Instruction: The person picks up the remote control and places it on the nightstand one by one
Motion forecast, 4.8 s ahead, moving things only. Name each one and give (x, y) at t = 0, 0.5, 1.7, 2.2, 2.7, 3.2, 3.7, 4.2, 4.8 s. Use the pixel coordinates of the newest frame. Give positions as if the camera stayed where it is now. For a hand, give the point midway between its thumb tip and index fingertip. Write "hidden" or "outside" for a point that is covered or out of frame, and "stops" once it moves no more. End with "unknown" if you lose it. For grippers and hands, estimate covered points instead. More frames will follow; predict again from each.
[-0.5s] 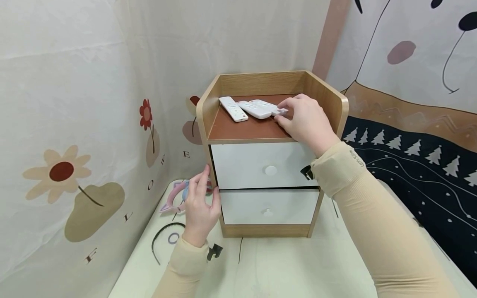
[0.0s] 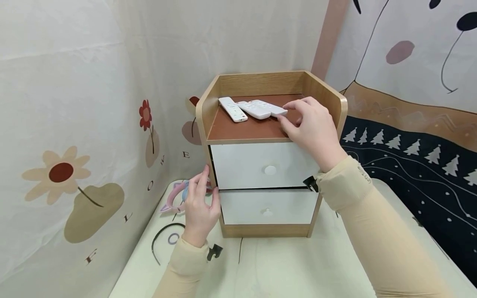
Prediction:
black remote control: hidden hidden (375, 221) (375, 221) (376, 223) (376, 224) (376, 225) (369, 223) (353, 208)
right hand: (277, 113) (291, 127) (353, 197) (363, 210) (371, 219) (375, 231) (375, 237) (366, 232) (352, 218)

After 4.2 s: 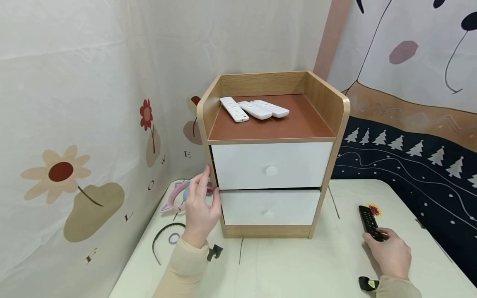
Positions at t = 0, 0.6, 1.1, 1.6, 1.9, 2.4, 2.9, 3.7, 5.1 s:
black remote control: (371, 224) (355, 209) (363, 182) (364, 164) (339, 152) (322, 137) (314, 130) (298, 118) (287, 105)
right hand: (368, 233) (353, 219) (360, 198) (362, 190) (342, 174) (324, 152) (314, 137) (294, 125) (279, 112)

